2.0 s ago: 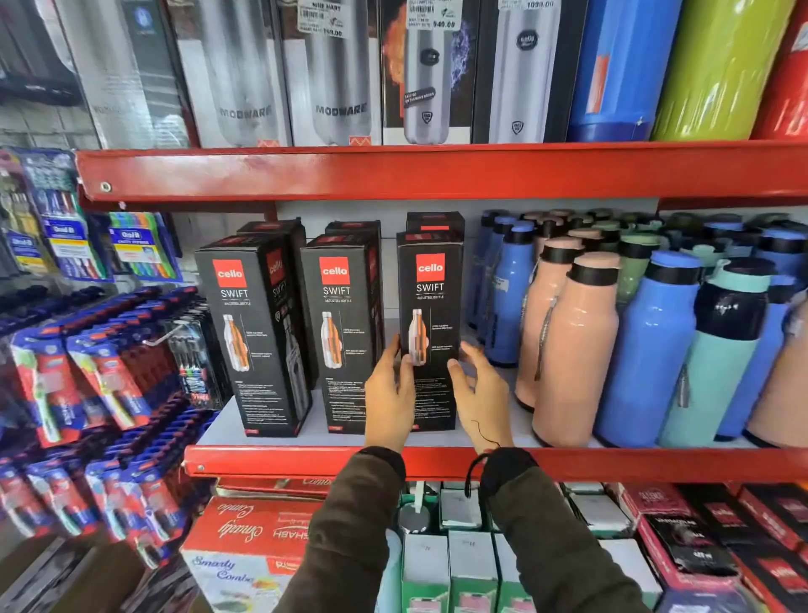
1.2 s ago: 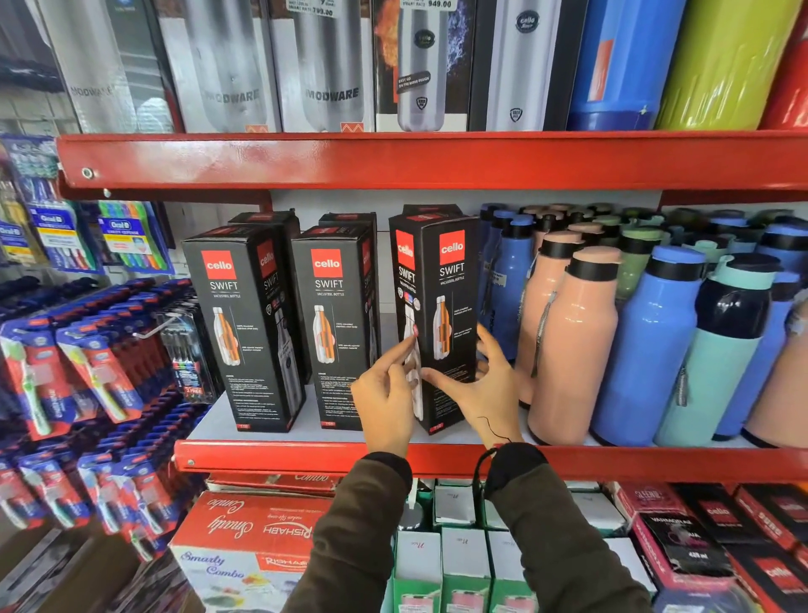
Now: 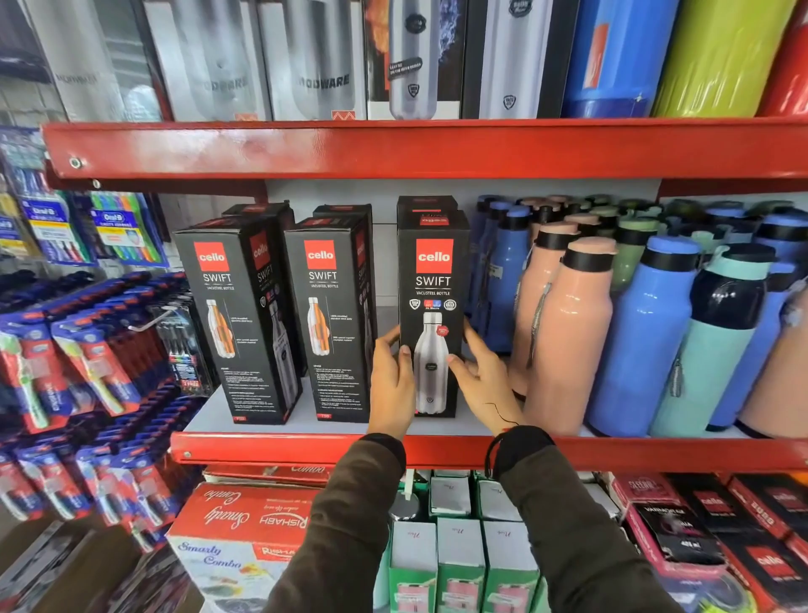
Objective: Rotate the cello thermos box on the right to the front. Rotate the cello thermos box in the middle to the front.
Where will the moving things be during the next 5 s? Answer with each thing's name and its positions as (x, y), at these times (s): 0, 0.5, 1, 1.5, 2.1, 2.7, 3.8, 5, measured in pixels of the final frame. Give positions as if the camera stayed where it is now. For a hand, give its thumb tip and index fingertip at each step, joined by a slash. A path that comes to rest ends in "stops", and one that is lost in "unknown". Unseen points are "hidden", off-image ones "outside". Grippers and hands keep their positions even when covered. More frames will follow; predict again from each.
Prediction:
left hand: (402, 348)/(402, 330) (403, 349)/(403, 331) (377, 339)/(376, 315) (312, 345)/(300, 326) (274, 344)/(305, 331) (298, 342)/(308, 329) (306, 357)/(307, 345) (191, 355)/(193, 333)
right hand: (449, 358)/(458, 317) (450, 357)/(457, 319) (438, 341)/(441, 324) (359, 358)/(366, 329) (306, 367)/(353, 333) (316, 367)/(370, 315) (358, 365)/(368, 329) (263, 374)/(278, 343)

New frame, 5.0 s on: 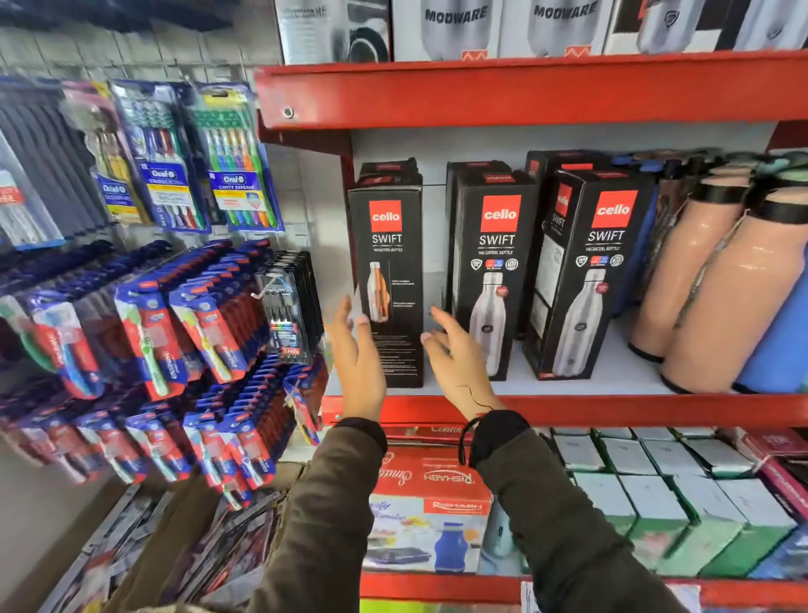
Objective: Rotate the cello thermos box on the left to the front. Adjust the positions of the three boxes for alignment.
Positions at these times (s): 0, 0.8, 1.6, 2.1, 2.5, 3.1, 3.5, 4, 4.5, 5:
left hand: (359, 318)/(349, 297) (343, 320)/(362, 310) (355, 326)/(360, 311) (363, 322)/(362, 307) (364, 332)/(364, 317) (358, 343)/(359, 329) (443, 334)/(441, 300) (461, 315)/(453, 303) (464, 333)/(452, 319) (466, 339)/(454, 324)
right hand: (425, 337)/(430, 306) (375, 334)/(414, 295) (404, 330)/(412, 286) (410, 318)/(417, 292) (413, 325)/(420, 301) (428, 332)/(429, 312) (517, 321)/(529, 299) (516, 322)/(515, 309) (525, 339)/(520, 324) (527, 344)/(522, 329)

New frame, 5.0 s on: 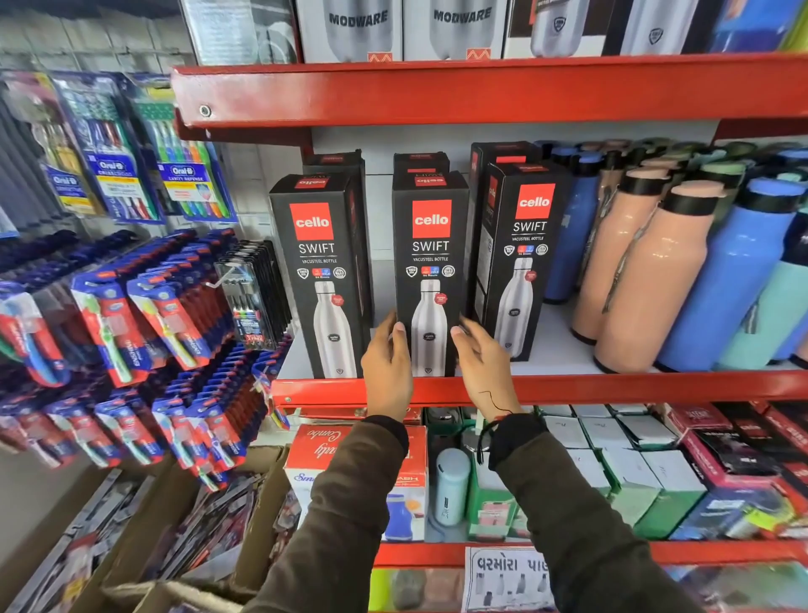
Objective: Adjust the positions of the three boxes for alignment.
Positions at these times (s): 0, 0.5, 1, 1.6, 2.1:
black Cello Swift thermos box: (519, 263) (519, 263) (515, 267) (520, 277) (525, 279)
left hand: (398, 325)/(392, 311) (467, 339)/(453, 309) (496, 308)/(484, 303) (491, 329)/(482, 323) (495, 332)/(485, 326)
right hand: (455, 329)/(456, 315) (540, 323)/(548, 301) (539, 312)/(537, 300) (547, 326)/(542, 315) (556, 330)/(550, 318)

